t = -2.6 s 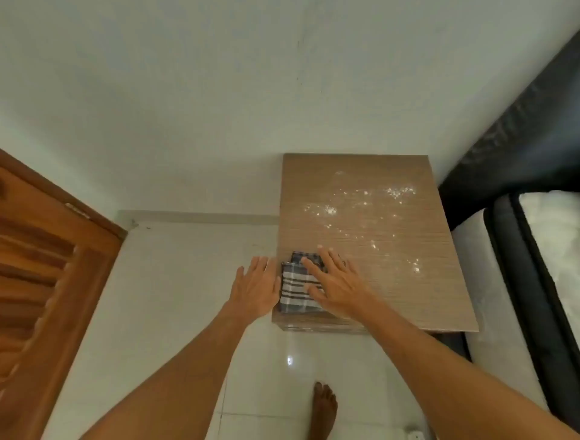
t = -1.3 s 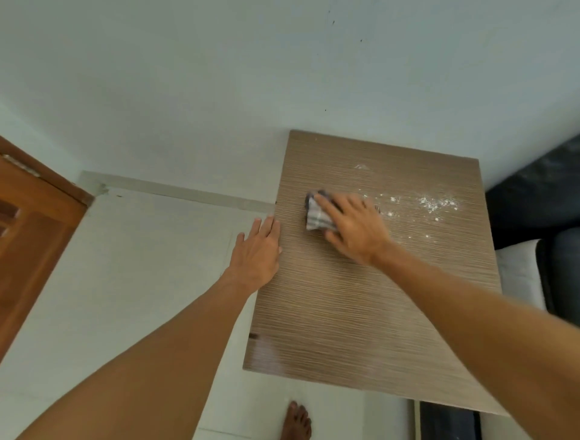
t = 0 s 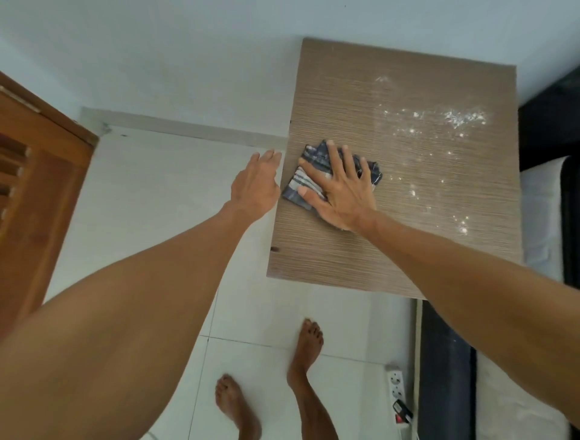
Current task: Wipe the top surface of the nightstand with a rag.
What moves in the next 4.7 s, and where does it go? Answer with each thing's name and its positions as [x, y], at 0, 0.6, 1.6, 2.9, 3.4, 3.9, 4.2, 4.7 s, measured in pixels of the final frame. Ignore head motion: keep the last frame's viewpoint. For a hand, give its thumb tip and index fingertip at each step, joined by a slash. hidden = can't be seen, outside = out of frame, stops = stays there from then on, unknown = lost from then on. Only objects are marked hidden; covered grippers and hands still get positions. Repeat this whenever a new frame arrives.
gray plaid rag: [328, 179] [324, 284] [395, 73] [344, 276] [367, 319] [449, 155] [451, 77] [443, 82]
left hand: [267, 174]/[275, 149] [308, 198]/[305, 174] [335, 163]/[328, 138] [321, 205]/[321, 177] [341, 228]/[339, 200] [380, 179]/[372, 149] [388, 158]/[380, 132] [384, 157]/[379, 131]
right hand: [303, 187]/[304, 159] [327, 309]/[295, 292] [367, 74]/[371, 52] [314, 298]/[315, 263] [356, 339]/[336, 303] [428, 176]/[420, 136] [436, 97]/[427, 63] [414, 86]/[412, 65]

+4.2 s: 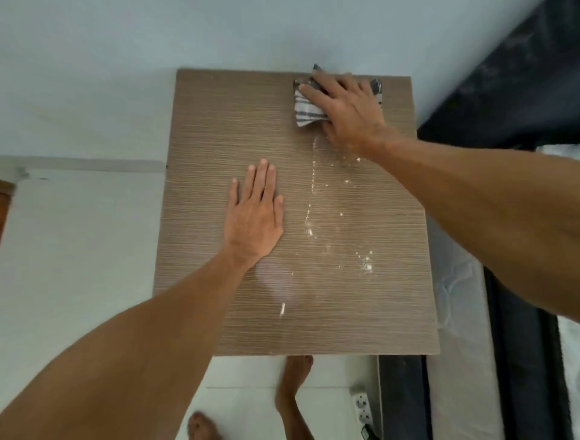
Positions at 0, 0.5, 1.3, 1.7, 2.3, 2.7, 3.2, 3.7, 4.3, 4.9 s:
gray plaid rag: [333, 100] [330, 104] [298, 273] [291, 338] [379, 243] [393, 103] [383, 105] [368, 203] [335, 339] [406, 337]
left hand: [277, 196]/[268, 167] [275, 195]/[267, 166] [253, 228]/[249, 198] [255, 261]/[253, 230] [311, 226]/[307, 196] [324, 190]/[318, 162] [324, 188]/[318, 162] [310, 186]/[307, 160] [288, 274]/[286, 244] [336, 285]/[333, 251]
right hand: [323, 122]/[306, 87] [298, 112]/[297, 88] [268, 292]/[267, 259] [264, 356]/[261, 326] [362, 268]/[349, 238] [375, 120]/[368, 100] [353, 117]/[352, 92] [336, 219]/[335, 185] [316, 363]/[301, 333] [402, 360]/[379, 329]

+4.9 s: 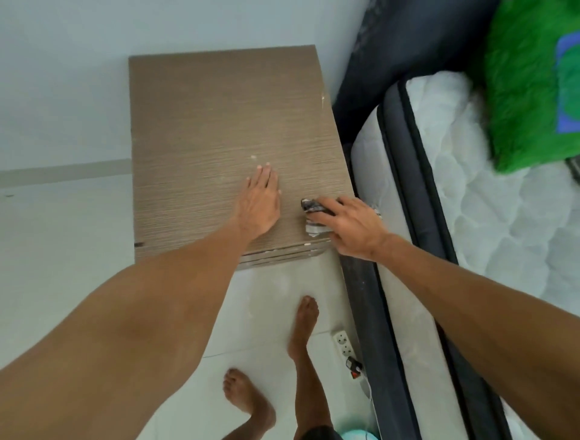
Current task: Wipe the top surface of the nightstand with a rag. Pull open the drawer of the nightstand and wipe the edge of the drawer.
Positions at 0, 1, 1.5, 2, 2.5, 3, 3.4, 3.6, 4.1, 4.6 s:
gray plaid rag: [333, 217] [311, 62] [320, 110] [335, 192] [359, 247] [314, 243] [283, 300] [233, 284] [191, 273] [196, 274]
left hand: [277, 190]/[272, 169] [299, 137]/[291, 120] [296, 139]/[286, 123] [286, 195]/[279, 175] [269, 247]/[267, 220] [266, 264]/[263, 234] [213, 308]/[208, 286] [177, 304]/[170, 284] [155, 297]/[157, 264] [166, 295]/[160, 271]
right hand: [334, 234]/[314, 216] [303, 72]/[299, 58] [313, 122]/[309, 104] [324, 208]/[320, 184] [367, 269]/[353, 245] [311, 260]/[297, 241] [283, 307]/[285, 274] [245, 305]/[236, 271] [202, 294]/[178, 272] [219, 293]/[187, 269]

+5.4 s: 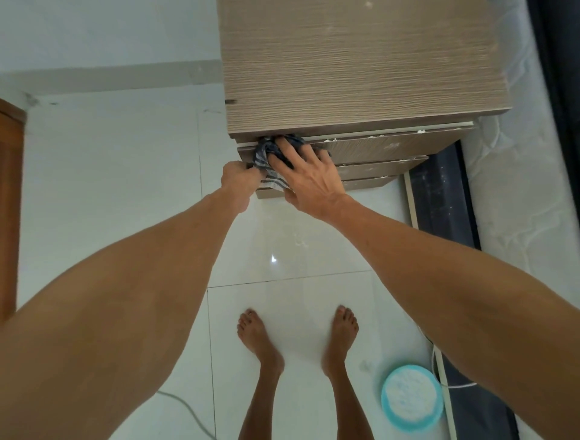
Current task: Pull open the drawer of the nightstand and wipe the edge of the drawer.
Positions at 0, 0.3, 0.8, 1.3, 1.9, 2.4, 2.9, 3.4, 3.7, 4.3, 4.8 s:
gray plaid rag: [282, 161] [282, 164] [286, 162] [319, 162] [412, 150] [477, 160] [458, 162] [345, 163] [287, 171] [357, 212] [430, 159]
brown wood-grain drawer: [353, 150] [353, 150] [353, 149] [361, 159] [345, 163] [345, 162] [347, 161] [353, 157] [351, 151] stops
left hand: [269, 170]/[260, 169] [266, 172]/[263, 171] [251, 172]/[252, 150] [253, 190]/[247, 158] [278, 197]/[257, 153] [344, 192]/[337, 143] [315, 191]/[313, 147] [278, 175]/[292, 143] [274, 168]/[290, 137] [255, 198]/[265, 153] [279, 195]/[281, 147]
right hand: [291, 193]/[278, 156] [283, 202]/[279, 154] [299, 189]/[277, 153] [331, 186]/[315, 151] [431, 182]/[419, 142] [476, 184]/[490, 154] [469, 157]/[473, 155] [346, 163]/[350, 156] [274, 171]/[262, 167] [366, 214]/[364, 209] [435, 157]/[461, 138]

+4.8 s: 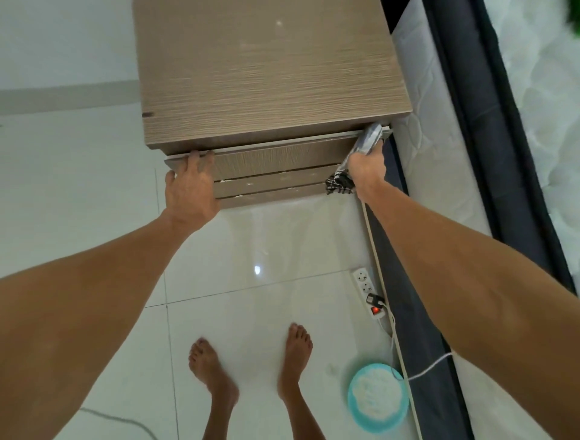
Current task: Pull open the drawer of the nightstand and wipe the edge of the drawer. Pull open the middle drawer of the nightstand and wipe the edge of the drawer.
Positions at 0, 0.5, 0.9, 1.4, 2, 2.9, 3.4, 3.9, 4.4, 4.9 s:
gray plaid rag: [353, 161] [292, 159] [279, 182] [244, 166] [250, 220] [287, 223] [283, 216] [221, 192] [306, 179] [364, 174]
brown wood-grain drawer: [274, 181] [274, 181] [274, 181] [274, 181] [274, 181] [270, 186] [270, 194] [269, 196] [272, 201] [267, 211]
left hand: [210, 202]/[208, 156] [206, 200]/[209, 157] [191, 199]/[193, 157] [162, 190]/[167, 156] [174, 202]/[163, 160] [195, 204]/[193, 181] [197, 214]/[196, 189] [194, 216]/[193, 190] [202, 212]/[194, 192] [200, 205]/[195, 191]
right hand: [355, 158]/[379, 141] [286, 171]/[294, 138] [285, 180]/[283, 161] [247, 169]/[247, 154] [259, 229]/[255, 216] [285, 221]/[286, 220] [278, 221]/[280, 211] [220, 207]/[211, 182] [301, 193]/[299, 170] [356, 183]/[370, 166]

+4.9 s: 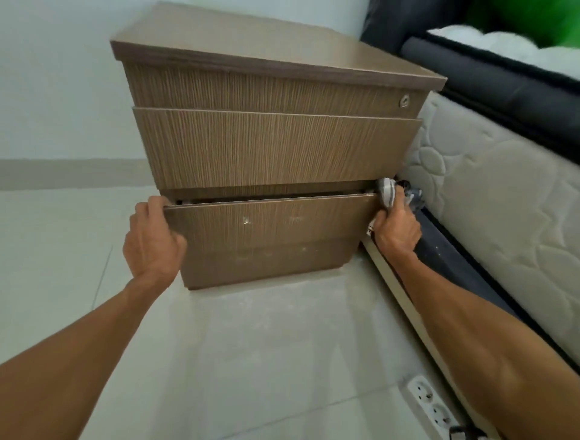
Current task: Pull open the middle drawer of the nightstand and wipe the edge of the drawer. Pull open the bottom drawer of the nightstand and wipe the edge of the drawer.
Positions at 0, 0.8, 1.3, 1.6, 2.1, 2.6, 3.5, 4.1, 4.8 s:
gray plaid rag: [391, 200] [356, 220] [248, 226] [210, 229] [277, 244] [372, 260] [348, 253] [340, 257] [272, 241]
brown wood-grain drawer: [275, 224] [282, 236] [284, 235] [284, 234] [287, 233] [287, 233] [283, 222] stops
left hand: [166, 233]/[164, 207] [155, 221]/[168, 205] [147, 214]/[168, 204] [147, 209]/[167, 206] [154, 215]/[167, 204] [172, 217]/[166, 204] [171, 205]/[157, 198] [182, 268]/[178, 257] [182, 278]/[187, 262]
right hand: [384, 213]/[397, 190] [349, 208]/[371, 205] [212, 233]/[232, 209] [208, 267]/[183, 242] [291, 268]/[265, 250] [376, 264]/[383, 248] [355, 245]/[351, 243] [340, 249]/[341, 244] [264, 255]/[270, 255]

